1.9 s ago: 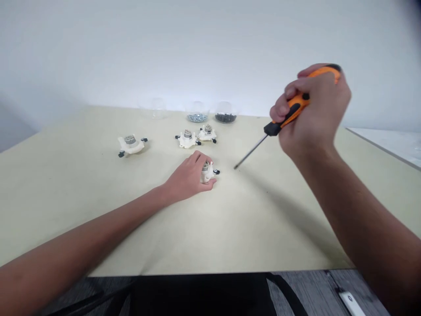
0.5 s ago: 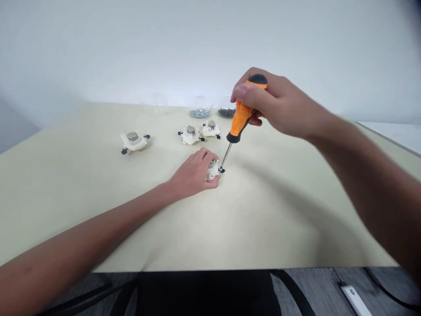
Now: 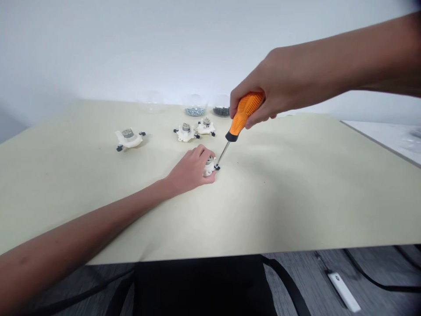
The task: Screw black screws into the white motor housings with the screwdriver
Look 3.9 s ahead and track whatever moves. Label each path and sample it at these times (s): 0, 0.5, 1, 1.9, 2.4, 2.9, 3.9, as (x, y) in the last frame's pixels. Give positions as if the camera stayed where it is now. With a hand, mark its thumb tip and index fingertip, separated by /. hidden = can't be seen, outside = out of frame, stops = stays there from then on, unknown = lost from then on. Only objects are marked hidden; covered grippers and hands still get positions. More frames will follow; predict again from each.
orange and black screwdriver: (237, 126) (234, 126) (237, 126) (250, 128) (247, 126) (239, 127) (240, 152)
white motor housing: (209, 167) (209, 165) (208, 164) (207, 164) (207, 164) (208, 165) (200, 153)
left hand: (212, 171)/(214, 159) (211, 170)/(212, 160) (211, 170)/(211, 160) (212, 170)/(211, 160) (212, 170)/(211, 160) (211, 171)/(213, 161) (205, 147)/(201, 150)
right hand: (251, 128)/(240, 116) (245, 116)/(244, 111) (239, 124)/(248, 112) (254, 114)/(259, 120) (255, 122)/(245, 114) (246, 126)/(240, 113) (245, 156)/(245, 150)

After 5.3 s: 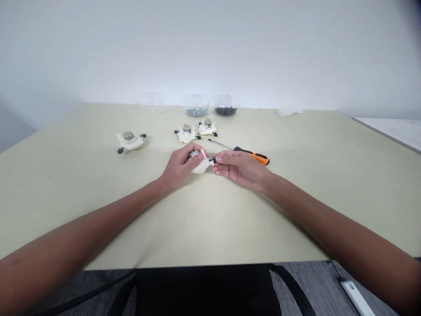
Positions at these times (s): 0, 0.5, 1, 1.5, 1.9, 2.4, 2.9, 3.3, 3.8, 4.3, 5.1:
white motor housing: (200, 162) (201, 159) (200, 157) (198, 156) (200, 164) (201, 170) (201, 167) (201, 175) (200, 162) (200, 157) (193, 151)
left hand: (204, 153)/(206, 158) (204, 150)/(204, 154) (203, 150)/(204, 154) (202, 150)/(200, 153) (201, 151)/(205, 157) (205, 159)/(206, 164) (207, 160)/(206, 163) (206, 167)/(209, 169) (201, 156)/(203, 158) (199, 155)/(202, 153) (195, 151)/(195, 149)
right hand: (218, 157)/(214, 160) (218, 155)/(216, 158) (219, 157)/(216, 158) (220, 161)/(215, 165) (222, 158)/(215, 152) (217, 171)/(213, 165) (209, 171)/(212, 166) (215, 175)/(214, 171) (212, 164)/(205, 160) (216, 160)/(212, 160) (214, 170)/(208, 160)

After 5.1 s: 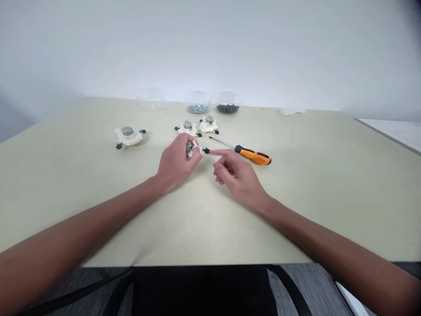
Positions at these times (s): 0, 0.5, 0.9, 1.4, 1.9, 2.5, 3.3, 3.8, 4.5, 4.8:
white motor housing: (194, 149) (194, 151) (204, 163) (204, 172) (207, 183) (212, 185) (214, 185) (206, 187) (207, 185) (211, 185)
left hand: (196, 148)/(196, 147) (194, 149)/(195, 148) (206, 158)/(206, 157) (206, 165)/(210, 165) (206, 172)/(218, 172) (214, 181)/(222, 182) (217, 186)/(226, 185) (210, 177)/(218, 182) (209, 175)/(217, 181) (214, 188)/(222, 187)
right hand: (215, 169)/(209, 159) (204, 187)/(208, 151) (209, 170)/(213, 144) (220, 169)/(207, 158) (232, 179)/(202, 165) (215, 198)/(214, 181) (210, 205)/(214, 184) (225, 194)/(208, 179) (215, 187)/(208, 178) (212, 191)/(215, 184)

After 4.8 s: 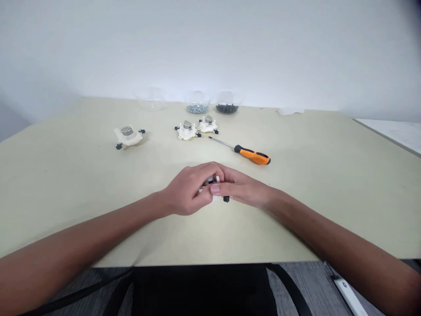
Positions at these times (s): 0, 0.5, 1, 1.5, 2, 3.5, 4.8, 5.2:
white motor housing: (211, 184) (209, 189) (207, 191) (210, 189) (206, 191) (215, 164) (206, 163) (205, 162)
left hand: (214, 188)/(222, 187) (215, 183)/(221, 186) (212, 181)/(221, 187) (217, 184)/(224, 188) (211, 179)/(220, 188) (209, 163)/(213, 151) (204, 161)/(209, 154) (210, 164)/(207, 151)
right hand: (212, 191)/(215, 184) (218, 199)/(215, 185) (227, 199)/(216, 186) (214, 201)/(211, 186) (224, 198)/(207, 184) (226, 158)/(221, 155) (232, 152)/(227, 150) (256, 137)/(250, 135)

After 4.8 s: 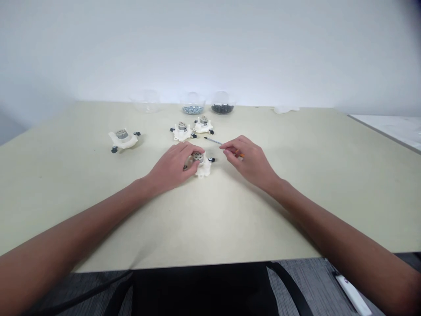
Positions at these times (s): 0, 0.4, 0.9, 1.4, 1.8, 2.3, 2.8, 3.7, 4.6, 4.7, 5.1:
orange and black screwdriver: (238, 153) (238, 153) (239, 151) (249, 130) (242, 107) (217, 112) (230, 108) (223, 115) (223, 119) (223, 119) (223, 111)
left hand: (199, 161)/(204, 154) (204, 164)/(202, 152) (202, 166)/(209, 159) (199, 165)/(203, 161) (201, 162)/(207, 163) (203, 166)/(204, 156) (202, 166)/(204, 155) (202, 176)/(207, 157) (202, 176)/(208, 158) (203, 176)/(208, 158) (207, 177)/(209, 159)
right hand: (227, 152)/(222, 150) (250, 136)/(244, 134) (249, 161)/(245, 151) (265, 124)/(265, 113) (265, 32)/(265, 61) (238, 39)/(247, 73) (249, 38)/(257, 64) (229, 53)/(245, 77) (221, 64)/(238, 80) (220, 64)/(236, 82) (231, 88)/(242, 98)

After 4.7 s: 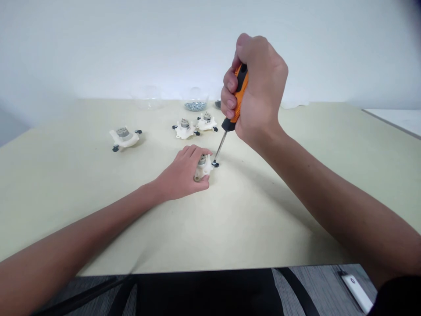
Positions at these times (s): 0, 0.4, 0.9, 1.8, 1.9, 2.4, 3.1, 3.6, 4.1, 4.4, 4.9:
orange and black screwdriver: (233, 115) (239, 111) (237, 113) (245, 116) (246, 117) (244, 118) (241, 115) (233, 117) (233, 118) (236, 120) (240, 115)
right hand: (227, 51)/(245, 72) (239, 80)/(250, 92) (256, 108)/(247, 101) (249, 93)/(269, 101) (253, 95)/(272, 103) (249, 94)/(268, 103) (258, 77)/(278, 82) (245, 73)/(266, 70) (246, 74)/(270, 80) (250, 76)/(274, 82) (254, 75)/(270, 83)

